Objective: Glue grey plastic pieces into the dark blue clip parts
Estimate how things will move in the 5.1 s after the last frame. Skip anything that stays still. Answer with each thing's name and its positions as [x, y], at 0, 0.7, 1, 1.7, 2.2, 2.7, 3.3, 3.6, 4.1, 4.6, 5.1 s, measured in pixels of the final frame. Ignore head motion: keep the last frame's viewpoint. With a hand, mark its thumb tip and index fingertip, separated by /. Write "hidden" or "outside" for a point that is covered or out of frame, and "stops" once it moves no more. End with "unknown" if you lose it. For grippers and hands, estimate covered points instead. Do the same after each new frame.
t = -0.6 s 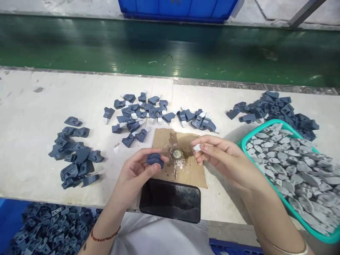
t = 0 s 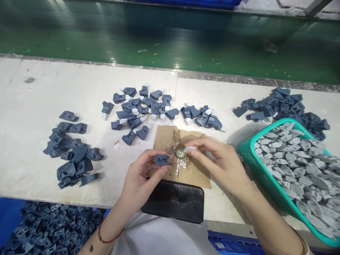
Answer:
dark blue clip part: [162, 160] [158, 160] [159, 158] [159, 158] [165, 166] [165, 165] [219, 112] [241, 122] stops
grey plastic piece: [190, 149] [183, 153] [184, 155] [189, 154] [185, 161] [184, 158] [178, 177] [183, 172] [185, 166] [189, 164] [180, 164]
dark blue clip part: hidden hidden hidden hidden hidden hidden hidden hidden [100, 154] [100, 146] [100, 146]
left hand: [168, 165]/[167, 156] [166, 164]/[159, 157] [163, 163]/[150, 159] [163, 165]/[165, 156] [168, 171]/[172, 164] [169, 170]/[173, 162] [233, 129]/[228, 115] [201, 129]/[208, 116] [102, 159]/[108, 152] [158, 172]/[167, 168] [160, 161]/[169, 167]
right hand: [188, 150]/[185, 148] [186, 156]/[180, 155] [186, 158]/[179, 158] [190, 155]/[187, 152] [186, 161]/[184, 160] [185, 159]/[185, 157] [178, 176]/[177, 175] [185, 171]/[181, 172] [185, 165]/[183, 165] [189, 164]/[189, 163] [185, 166]/[182, 168]

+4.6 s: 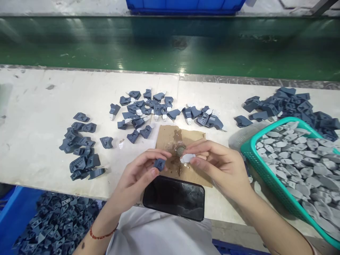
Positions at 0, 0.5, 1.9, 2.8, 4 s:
grey plastic piece: [187, 159] [180, 159] [169, 163] [178, 166] [178, 163]
dark blue clip part: [159, 164] [165, 165] [163, 163] [167, 167] [167, 166]
left hand: [158, 165]/[167, 162] [161, 156]/[169, 162] [164, 152]/[168, 161] [170, 170]/[173, 167] [170, 171]/[174, 159]
right hand: [187, 158]/[187, 157] [183, 161]/[180, 162] [177, 167]/[169, 166] [177, 167]/[178, 175] [179, 165]/[178, 167]

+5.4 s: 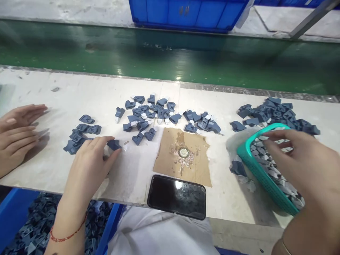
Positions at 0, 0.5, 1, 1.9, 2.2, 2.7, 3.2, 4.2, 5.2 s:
dark blue clip part: [113, 145] [139, 155] [156, 163] [166, 163] [167, 163] [168, 159] [172, 164] [171, 169] [150, 136]
grey plastic piece: hidden hidden [218, 141] [185, 151] [186, 151] [191, 153] [186, 160] [180, 165] [158, 130]
left hand: [119, 148]/[116, 139] [141, 158]/[137, 151] [159, 161]/[157, 156] [171, 165]/[168, 157] [173, 165]/[168, 160] [173, 161]/[168, 156] [176, 168]/[172, 163] [174, 172]/[178, 169] [156, 137]/[157, 130]
right hand: [257, 143]/[260, 141] [254, 147]/[252, 148] [220, 138]/[211, 136] [185, 152]/[181, 153] [187, 149]/[186, 151] [195, 147]/[195, 153] [188, 154]/[192, 162] [183, 162]/[184, 165] [249, 142]/[244, 146]

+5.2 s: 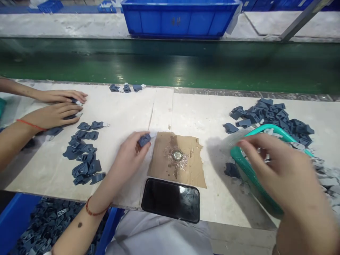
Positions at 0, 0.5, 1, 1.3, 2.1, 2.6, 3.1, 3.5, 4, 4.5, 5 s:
dark blue clip part: [144, 140] [146, 122] [146, 122] [146, 122] hidden hidden hidden hidden hidden hidden hidden
grey plastic piece: [152, 135] [149, 115] [149, 115] [149, 115] hidden hidden hidden hidden hidden hidden hidden
dark blue clip with grey insert: [98, 125] [99, 128] [100, 130] [124, 121] hidden hidden hidden hidden hidden hidden hidden
dark blue clip part: hidden hidden hidden hidden [96, 132] [142, 162] [153, 165] [158, 164] [161, 168] [163, 173] [159, 187]
grey plastic piece: hidden hidden [236, 145] [187, 148] [183, 148] [175, 153] [174, 154] [172, 156] [167, 163] [167, 170] [168, 179]
left hand: [149, 141]/[151, 134] [108, 134]/[106, 123] [103, 133]/[105, 128] [110, 124]/[104, 112] [100, 132]/[95, 128] [144, 161]/[150, 159] [162, 168]/[161, 161] [157, 164]/[166, 165] [161, 167]/[167, 175] [164, 170]/[166, 182] [165, 172]/[163, 190]
right hand: [237, 144]/[234, 147] [245, 155]/[241, 152] [233, 149]/[232, 144] [187, 150]/[185, 147] [182, 149]/[181, 147] [179, 155]/[175, 154] [178, 157]/[175, 156] [177, 158]/[175, 154] [173, 166]/[169, 165] [175, 171]/[171, 173] [176, 177]/[172, 177]

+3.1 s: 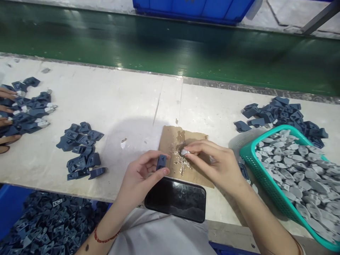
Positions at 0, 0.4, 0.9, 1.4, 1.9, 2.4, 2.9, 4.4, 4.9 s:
dark blue clip part: [161, 163] [166, 162] [170, 166] [172, 171] [173, 184] [167, 169] [169, 172] [156, 114] [159, 116]
grey plastic piece: [185, 152] [187, 156] [180, 163] [181, 170] [183, 177] [178, 169] [182, 171] [160, 108] [159, 108]
left hand: [170, 166]/[168, 158] [165, 162]/[173, 163] [169, 165]/[175, 174] [173, 169]/[174, 181] [177, 173]/[173, 192] [174, 173]/[170, 176] [180, 175]/[175, 179] [157, 119]/[155, 112] [101, 128]/[93, 120]
right hand: [187, 155]/[184, 154] [188, 157]/[189, 152] [184, 164]/[181, 165] [186, 170]/[181, 173] [188, 177]/[183, 178] [182, 168]/[178, 167] [182, 169]/[184, 176] [264, 149]/[254, 149] [255, 148]/[253, 150]

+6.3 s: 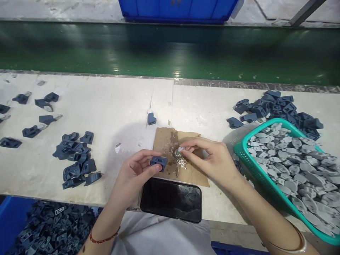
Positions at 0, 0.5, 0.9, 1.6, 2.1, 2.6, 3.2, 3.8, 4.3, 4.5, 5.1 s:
dark blue clip part: [158, 163] [160, 162] [164, 165] [165, 169] [165, 174] [147, 142] [134, 117] stops
grey plastic piece: [181, 149] [183, 148] [178, 157] [172, 165] [173, 173] [157, 139] [139, 109] stops
dark blue clip part: [87, 137] [87, 137] [87, 137] [87, 137] [87, 137] [87, 137] [83, 140] [101, 142] [139, 161] [144, 164] [156, 159]
left hand: [163, 163]/[161, 157] [166, 163]/[168, 157] [168, 167]/[174, 171] [171, 170]/[175, 172] [172, 175]/[166, 187] [153, 143]/[154, 141] [96, 140]/[92, 131] [107, 145]/[106, 134] [142, 164]/[143, 153] [148, 165]/[148, 157] [162, 161]/[163, 157]
right hand: [183, 150]/[180, 149] [185, 149]/[183, 148] [179, 157]/[182, 155] [173, 164]/[174, 169] [178, 172]/[178, 179] [244, 138]/[235, 144] [256, 145]/[246, 144] [258, 149]/[248, 146] [253, 141]/[250, 140] [252, 143]/[251, 143] [198, 143]/[194, 144]

